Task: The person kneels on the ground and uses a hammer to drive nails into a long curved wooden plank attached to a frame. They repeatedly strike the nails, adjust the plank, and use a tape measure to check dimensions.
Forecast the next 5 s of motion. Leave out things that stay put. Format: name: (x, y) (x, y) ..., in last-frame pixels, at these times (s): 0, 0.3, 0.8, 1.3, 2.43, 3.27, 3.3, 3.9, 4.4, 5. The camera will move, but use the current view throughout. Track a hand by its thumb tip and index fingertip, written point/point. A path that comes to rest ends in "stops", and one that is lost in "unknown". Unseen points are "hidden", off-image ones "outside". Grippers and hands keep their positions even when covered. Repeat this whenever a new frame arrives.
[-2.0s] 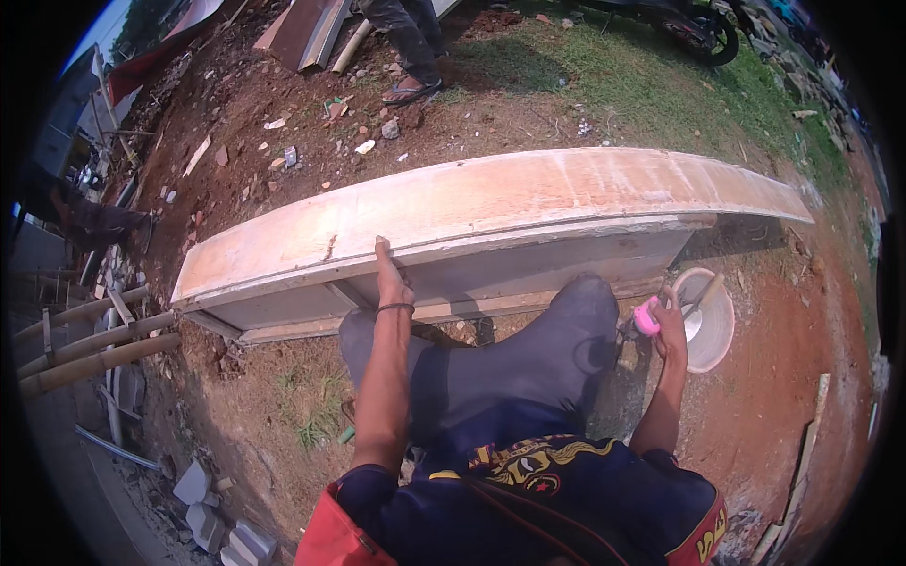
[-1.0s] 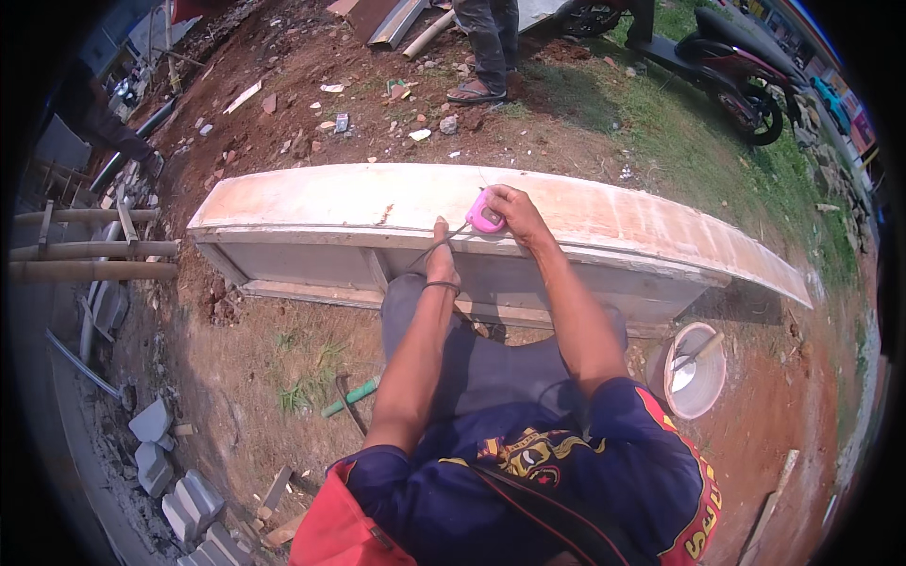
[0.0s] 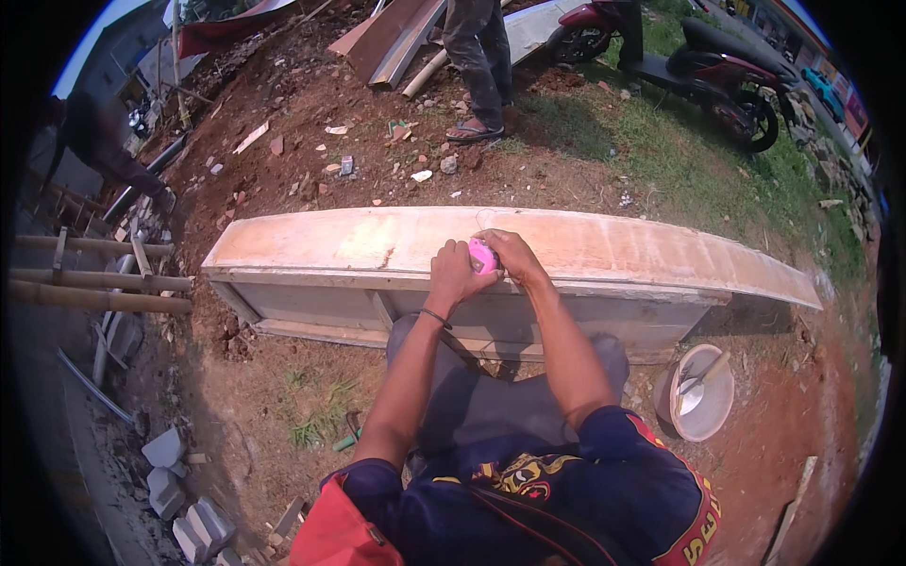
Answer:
pink tape measure: (481, 256) (487, 258) (511, 283) (469, 252) (471, 203) (442, 226) (443, 228) (473, 215) (507, 207) (501, 148)
wooden-handled hatchet hammer: hidden hidden hidden hidden (640, 430) (502, 225) (499, 224) (477, 236) (469, 232) (449, 205)
left hand: (497, 276)/(467, 257) (505, 276)/(484, 260) (509, 259)/(507, 276) (465, 229)/(462, 247) (451, 249)/(449, 265) (489, 249)/(487, 260) (490, 250)/(488, 260) (485, 264)/(483, 274) (502, 262)/(498, 276) (463, 214)/(485, 216)
right hand: (479, 238)/(475, 241) (489, 238)/(488, 243) (500, 227)/(496, 242) (493, 228)/(487, 240) (639, 447)/(647, 455) (501, 232)/(513, 234) (502, 232)/(514, 234) (488, 237)/(498, 235) (481, 230)/(488, 231) (489, 198)/(495, 205)

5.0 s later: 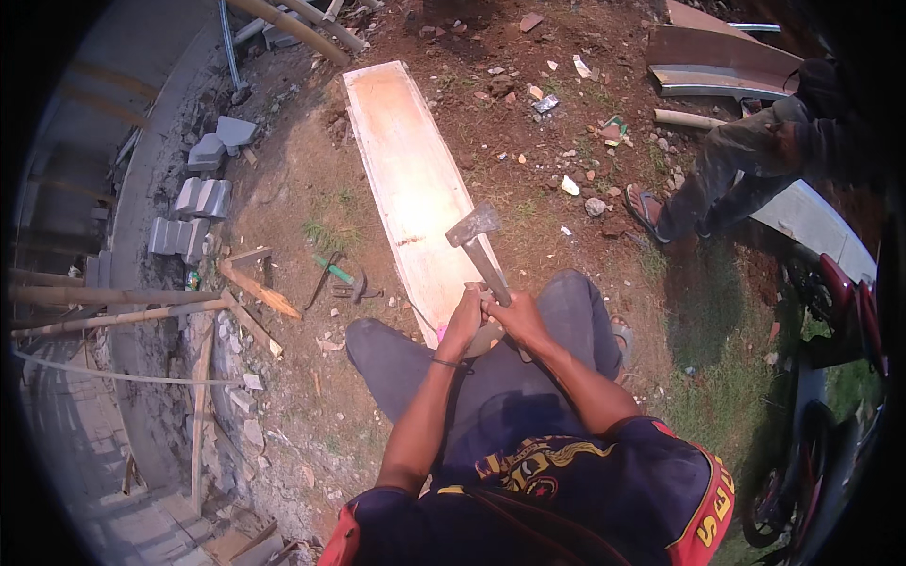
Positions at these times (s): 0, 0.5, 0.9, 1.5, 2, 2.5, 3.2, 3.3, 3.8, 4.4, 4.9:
pink tape measure: (442, 334) (464, 336) (462, 333) (471, 344) stops
wooden-handled hatchet hammer: (484, 262) (494, 274) (486, 287) (470, 301) (495, 284) (519, 274) (520, 262) (523, 260) (538, 260) (452, 289) (430, 284)
thin metal nail: hidden hidden hidden hidden hidden hidden hidden (494, 278) (472, 263) (429, 327) hidden
left hand: (470, 284)/(492, 298) (460, 314)/(465, 321) (472, 343)/(456, 330) (482, 352)/(474, 337) (482, 334)/(476, 328) (499, 298)/(502, 302) (504, 292)/(504, 290) (495, 280)/(495, 278) (475, 266)/(474, 262) (430, 315)/(435, 311) (482, 347)/(465, 338)
right hand: (486, 305)/(488, 309) (494, 313)/(496, 315) (485, 320)/(489, 321) (475, 330)/(479, 334) (493, 308)/(499, 315) (504, 288)/(506, 295) (503, 276)/(503, 279) (507, 275)/(508, 278) (545, 292)/(553, 275) (470, 306)/(478, 292) (455, 310)/(452, 288)

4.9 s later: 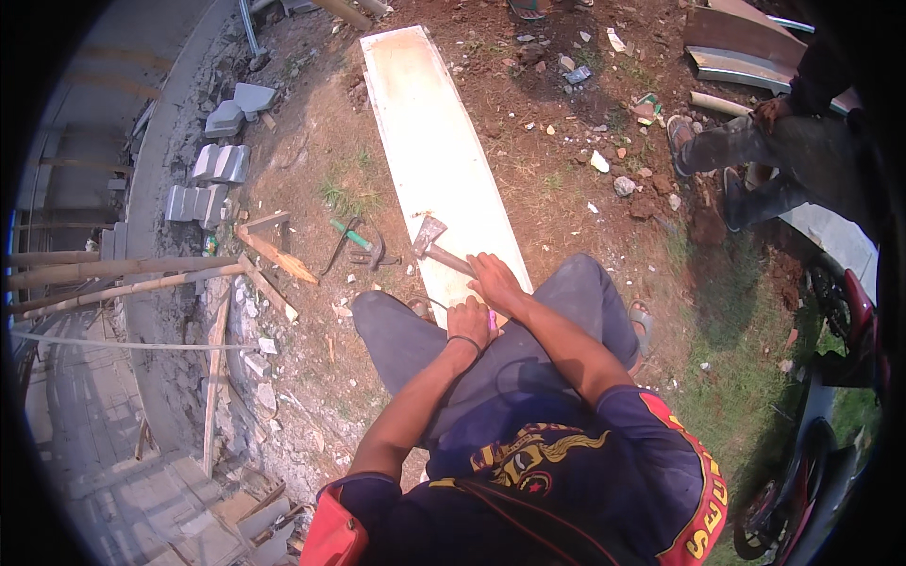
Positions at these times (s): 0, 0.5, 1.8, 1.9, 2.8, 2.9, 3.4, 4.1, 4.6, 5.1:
pink tape measure: (490, 321) (486, 313) (347, 84) (353, 74) (356, 60) (356, 60) (355, 62) (370, 209) (401, 273) (410, 276)
wooden-handled hatchet hammer: (447, 256) (450, 262) (450, 257) (450, 257) (450, 257) (450, 257) (450, 257) (448, 261) (448, 308) (480, 315)
left hand: (498, 326)/(481, 315) (498, 328)/(478, 317) (354, 74)/(342, 87) (360, 64)/(349, 73) (359, 53)/(349, 57) (359, 53)/(348, 58) (358, 53)/(350, 58) (385, 206)/(370, 222) (432, 254)/(419, 266) (437, 255)/(421, 263)
right hand: (472, 285)/(470, 263) (475, 280)/(476, 258) (404, 118)/(417, 106) (401, 129)/(411, 113) (400, 131)/(409, 115) (400, 131)/(409, 115) (401, 131)/(409, 116) (463, 287)/(467, 271) (469, 326)/(473, 313) (495, 328)/(498, 314)

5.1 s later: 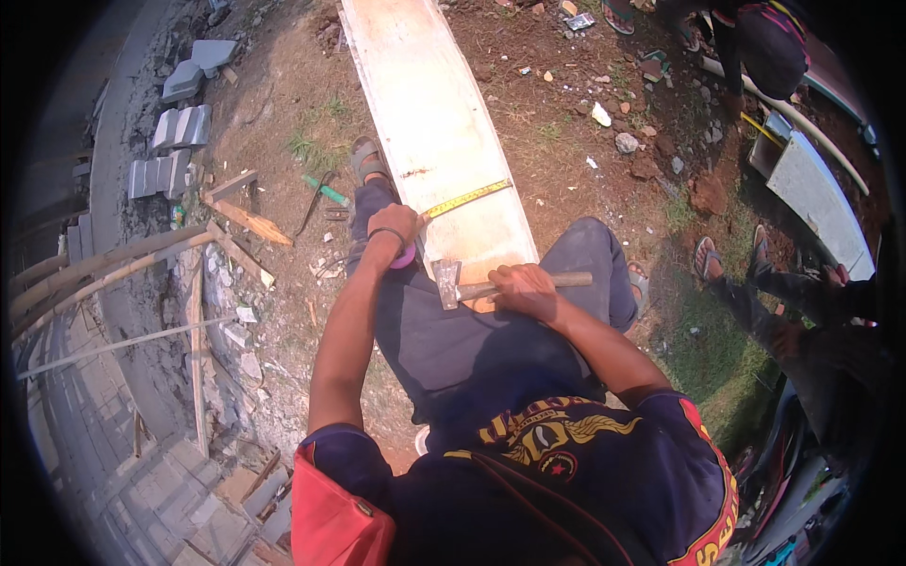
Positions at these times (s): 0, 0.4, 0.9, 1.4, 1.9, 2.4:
pink tape measure: (402, 253) (425, 242) (441, 235) (428, 253) (396, 258) (390, 244)
wooden-handled hatchet hammer: (480, 289) (490, 282) (490, 277) (456, 298) (469, 303) (469, 303)
left hand: (427, 218)/(408, 225) (430, 217)/(431, 218) (447, 207)/(448, 206) (434, 216)/(423, 218) (418, 222)/(398, 230) (436, 208)/(441, 209)
right hand: (494, 300)/(498, 284) (506, 292)/(505, 272) (509, 285)/(507, 264) (471, 317)/(480, 298) (459, 263)/(465, 228) (457, 240)/(456, 212)

